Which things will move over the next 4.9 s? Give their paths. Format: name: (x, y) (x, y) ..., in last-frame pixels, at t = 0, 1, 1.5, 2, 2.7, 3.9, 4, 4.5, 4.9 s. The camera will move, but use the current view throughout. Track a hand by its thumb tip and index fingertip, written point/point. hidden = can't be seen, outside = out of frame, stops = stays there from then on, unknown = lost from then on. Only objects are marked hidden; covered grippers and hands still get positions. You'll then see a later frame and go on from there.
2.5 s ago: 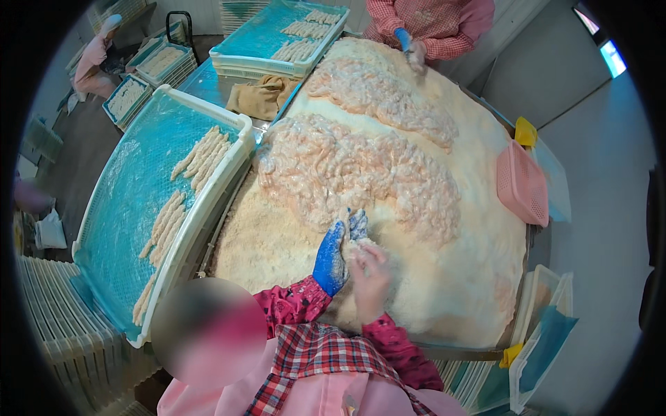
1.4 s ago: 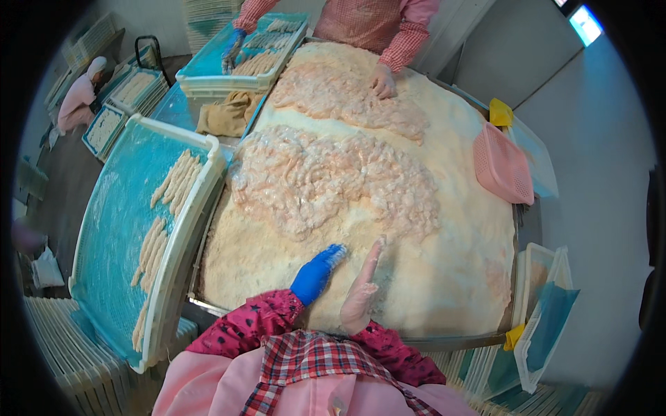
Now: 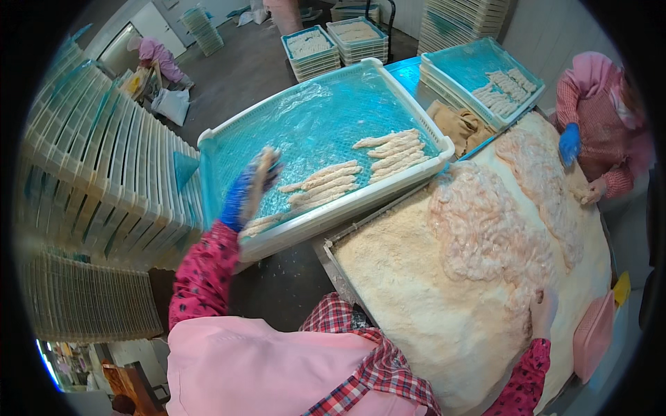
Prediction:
floured chicken strip: (260, 179) (258, 212) stops
floured chicken strip: hidden (463, 325) (445, 304) (471, 314) (454, 319) (324, 157) (324, 161) (334, 171) (334, 171)
left hand: (282, 188)/(283, 161) (445, 319)/(466, 322) (430, 308)/(445, 302) (446, 308)/(463, 297) (433, 314)/(449, 307) (314, 136)/(322, 136) (324, 143)/(333, 144) (330, 174)/(335, 155) (439, 304)/(456, 287)
right hand: (535, 299)/(538, 294) (504, 319)/(517, 313) (506, 329)/(514, 327) (480, 327)/(495, 320) (464, 352)/(483, 339) (462, 323)/(469, 315) (460, 319)/(466, 310) (446, 336)/(450, 321) (466, 344)/(474, 333)

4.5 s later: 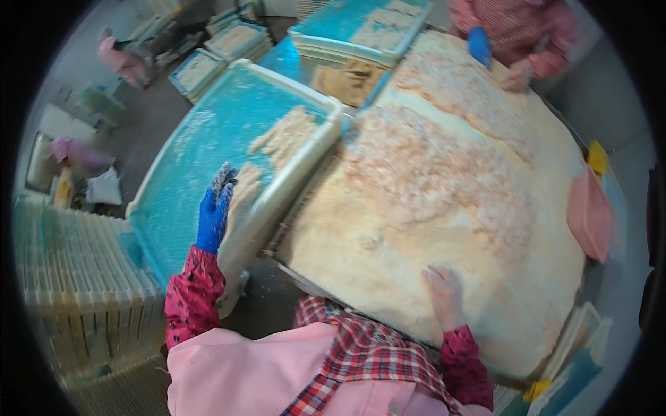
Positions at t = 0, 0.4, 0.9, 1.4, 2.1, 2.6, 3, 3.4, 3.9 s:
floured chicken strip: hidden (414, 249) (420, 246) (424, 239) (427, 249) (414, 239) (415, 242) (441, 250) hidden
left hand: (234, 191)/(232, 171) (406, 259)/(415, 234) (397, 249)/(414, 245) (411, 250)/(416, 234) (415, 258)/(416, 246) (412, 247)/(418, 238) (407, 227)/(426, 219) (428, 268)/(440, 229) (413, 263)/(421, 242)
right hand: (433, 284)/(430, 268) (457, 283)/(460, 270) (452, 275)/(454, 262) (450, 284)/(452, 270) (453, 266)/(453, 257) (448, 264)/(452, 252) (439, 261)/(441, 246) (417, 292)/(444, 232) (445, 284)/(475, 250)

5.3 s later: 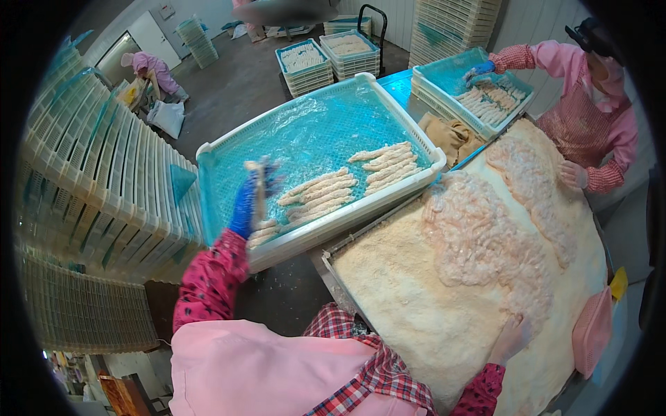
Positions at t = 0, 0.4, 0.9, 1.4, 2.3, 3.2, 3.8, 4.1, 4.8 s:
floured chicken strip: (258, 188) (246, 221) stops
floured chicken strip: hidden hidden (471, 320) (453, 331) (464, 316) (355, 199) (310, 172) stops
floured chicken strip: hidden hidden hidden hidden hidden (460, 324) (448, 321) (451, 314) (447, 303)
left hand: (261, 176)/(278, 173) (238, 196)/(255, 206) (400, 289)/(412, 264) (438, 334)/(457, 323) (462, 313)/(476, 298) (381, 220)/(392, 193) (435, 325)/(449, 318) (429, 309)/(443, 301) (443, 291)/(454, 298)
right hand: (512, 321)/(520, 315) (516, 315)/(522, 312) (474, 348)/(484, 339) (482, 370)/(491, 373) (460, 321)/(485, 298) (470, 339)/(477, 330) (501, 317)/(508, 313) (472, 336)/(482, 329) (464, 328)/(471, 320)

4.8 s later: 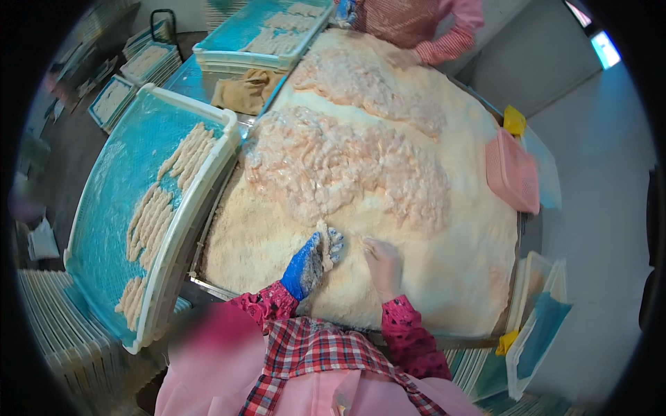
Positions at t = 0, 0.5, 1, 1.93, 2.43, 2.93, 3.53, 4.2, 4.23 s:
floured chicken strip: (326, 245) (343, 263) (341, 266) (119, 286) (116, 290) (116, 290) hidden hidden hidden
small floured chicken strip: hidden hidden hidden hidden hidden hidden (131, 260) (134, 233) (150, 238)
left hand: (316, 236)/(334, 234) (324, 238)/(347, 227) (331, 243)/(340, 233) (108, 272)/(123, 268) (231, 266)/(232, 245) (167, 248)/(170, 242) (139, 262)/(135, 250) (149, 235)/(142, 216) (165, 238)/(160, 217)
right hand: (367, 253)/(369, 242) (343, 257)/(344, 233) (333, 255)/(338, 219) (431, 208)/(434, 201) (389, 257)/(395, 247) (333, 253)/(342, 229) (343, 248)/(348, 229) (362, 252)/(359, 236) (365, 258)/(362, 240)

